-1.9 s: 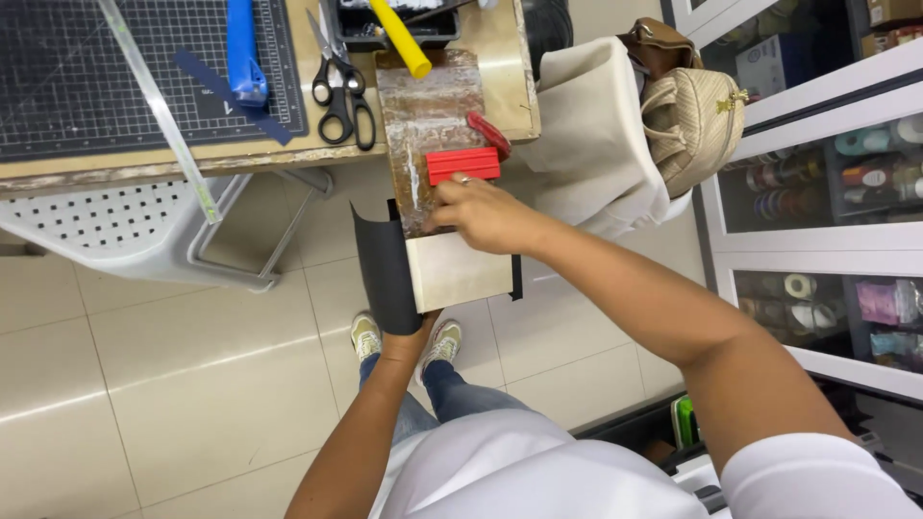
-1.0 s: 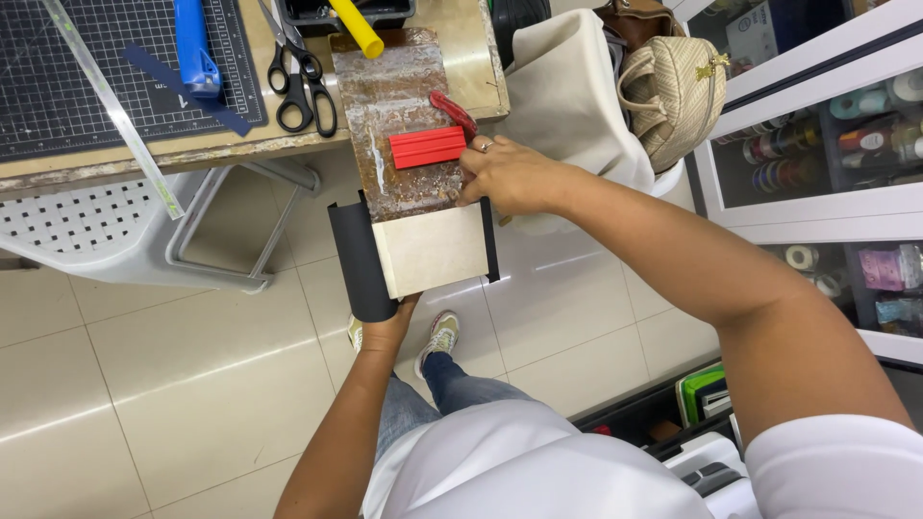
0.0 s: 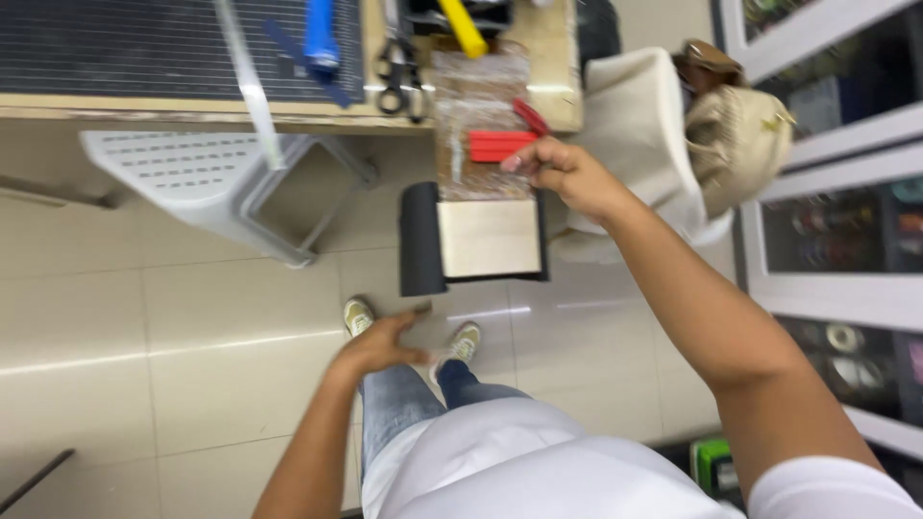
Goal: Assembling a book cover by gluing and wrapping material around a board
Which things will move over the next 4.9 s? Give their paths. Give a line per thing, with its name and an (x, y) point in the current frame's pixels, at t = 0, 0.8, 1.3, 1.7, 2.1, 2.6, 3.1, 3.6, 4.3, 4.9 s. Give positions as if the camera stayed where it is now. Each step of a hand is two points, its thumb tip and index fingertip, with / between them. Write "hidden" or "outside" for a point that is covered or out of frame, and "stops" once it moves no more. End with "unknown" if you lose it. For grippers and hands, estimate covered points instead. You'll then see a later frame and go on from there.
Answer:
thin brown glue brush: hidden outside outside outside outside outside outside outside (443, 272) (431, 265)
cream board with black cover material: (473, 238) (473, 238) (473, 238) (473, 238) (473, 238) (446, 238) (450, 239) (450, 243) stops
left hand: (429, 346)/(416, 303) outside (19, 24)/outside unknown
right hand: (530, 184)/(505, 162) (122, 102)/(95, 25) (106, 134)/(27, 50) outside outside outside outside outside (443, 259)/(438, 265) (438, 253)/(435, 259)

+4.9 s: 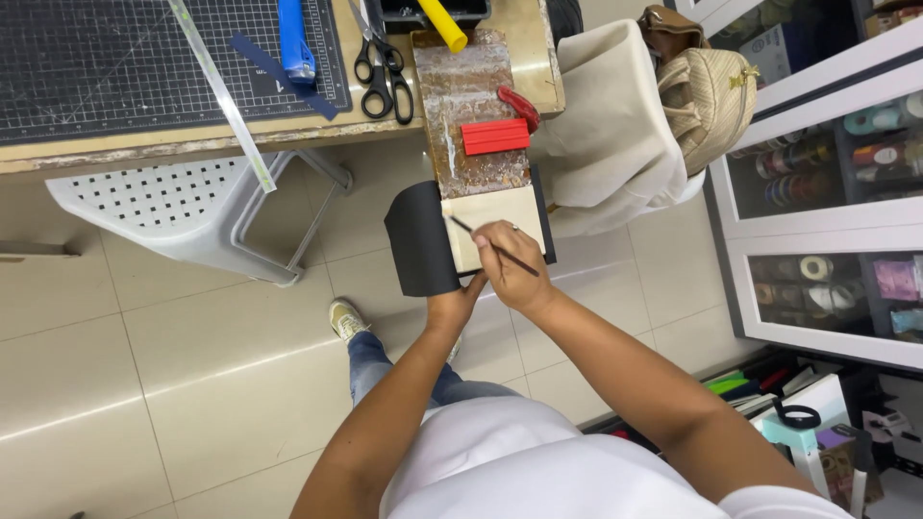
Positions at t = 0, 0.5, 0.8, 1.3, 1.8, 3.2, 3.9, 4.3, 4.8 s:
thin brown glue brush: (493, 245) (484, 239) (505, 261) (508, 298) outside (518, 223) (497, 299) stops
left hand: (486, 272)/(449, 235) (488, 271)/(450, 235) (484, 275)/(447, 240) (491, 277)/(464, 246) (489, 281)/(442, 253) (437, 266)/(424, 255) (431, 266)/(422, 257) (432, 270)/(424, 262) (431, 270)/(424, 265)
right hand: (479, 236)/(474, 243) (472, 229)/(468, 236) (488, 250)/(486, 261) (488, 289)/(486, 300) outside (505, 218)/(496, 234) (486, 292)/(480, 300) stops

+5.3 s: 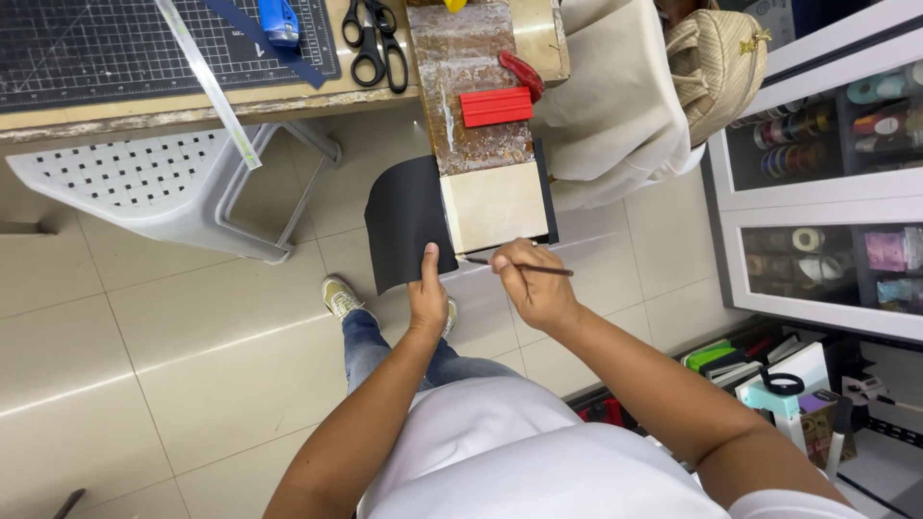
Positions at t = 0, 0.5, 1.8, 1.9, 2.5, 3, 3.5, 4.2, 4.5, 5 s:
thin brown glue brush: (513, 267) (517, 261) (501, 200) (498, 201) outside (564, 43) (635, 168) (625, 195) (626, 191) (623, 180)
left hand: (432, 247)/(425, 239) (433, 250)/(428, 243) (500, 253)/(453, 214) (500, 255)/(459, 216) (497, 256)/(446, 230) (497, 250)/(449, 224) (503, 251)/(471, 218) (497, 256)/(469, 229) stops
right hand: (497, 257)/(494, 270) (497, 251)/(493, 265) (489, 191)/(484, 206) (479, 191)/(477, 204) outside outside (629, 155)/(611, 162) (614, 184)/(602, 192) (617, 180)/(604, 187) (615, 169)/(601, 174)

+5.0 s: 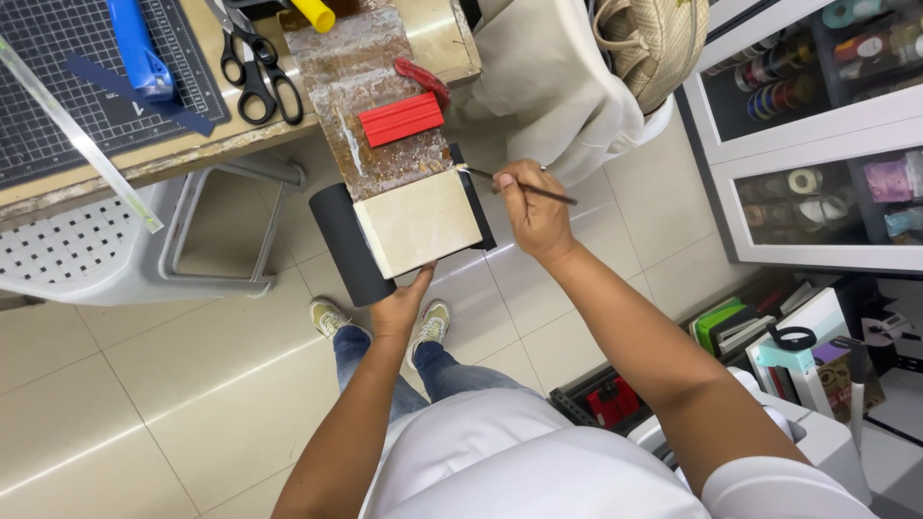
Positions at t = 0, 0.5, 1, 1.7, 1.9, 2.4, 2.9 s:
thin brown glue brush: (516, 185) (516, 188) (526, 191) (520, 179) (533, 240) (544, 244) (538, 251)
right hand: (504, 174)/(494, 181) (502, 178)/(494, 186) (513, 180)/(504, 189) (502, 171)/(497, 185) (515, 233)/(511, 240) (528, 238)/(523, 245) (514, 242)/(509, 249)

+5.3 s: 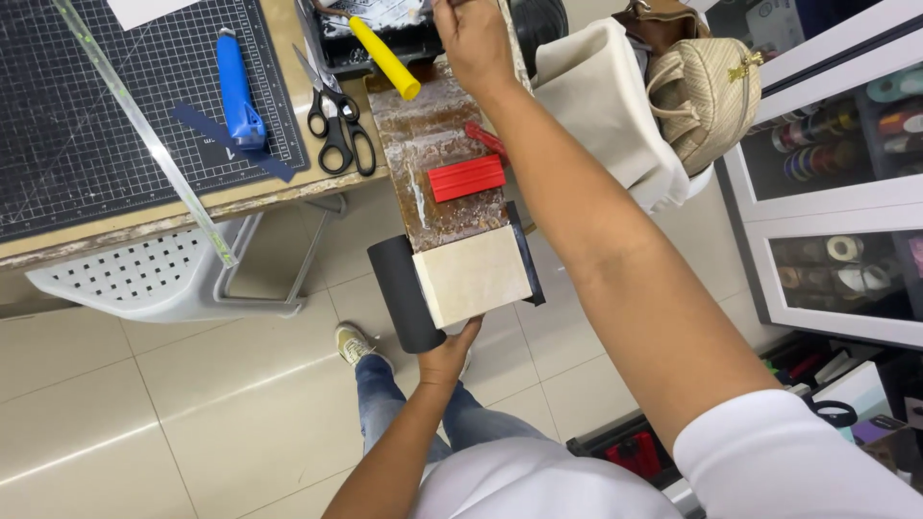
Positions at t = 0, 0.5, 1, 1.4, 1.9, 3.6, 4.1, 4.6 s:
thin brown glue brush: (447, 4) (581, 169) (606, 309) (616, 315) (600, 294) (591, 269) (617, 321) (615, 334)
left hand: (470, 309)/(462, 292) (431, 311)/(458, 299) (475, 317)/(440, 292) (487, 320)/(450, 294) stops
right hand: outside/(456, 30) (576, 155)/(560, 171) (592, 298)/(581, 306) (597, 305)/(586, 312) (591, 286)/(579, 288) (584, 260)/(571, 263) (602, 310)/(590, 315) (605, 325)/(593, 329)

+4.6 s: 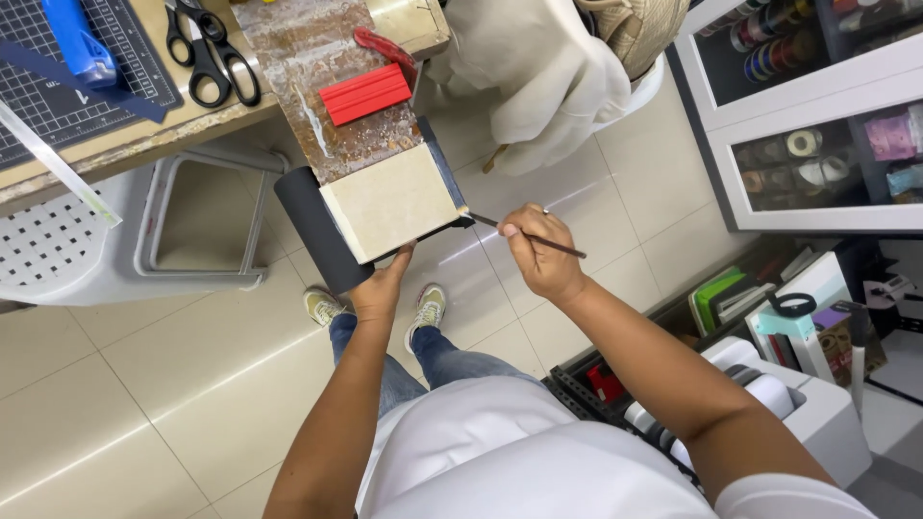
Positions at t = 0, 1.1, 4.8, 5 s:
thin brown glue brush: (522, 234) (529, 227) (500, 183) (502, 193)
right hand: (509, 225)/(501, 232) (514, 216)/(505, 226) (485, 175)/(478, 178) (482, 176)/(478, 185)

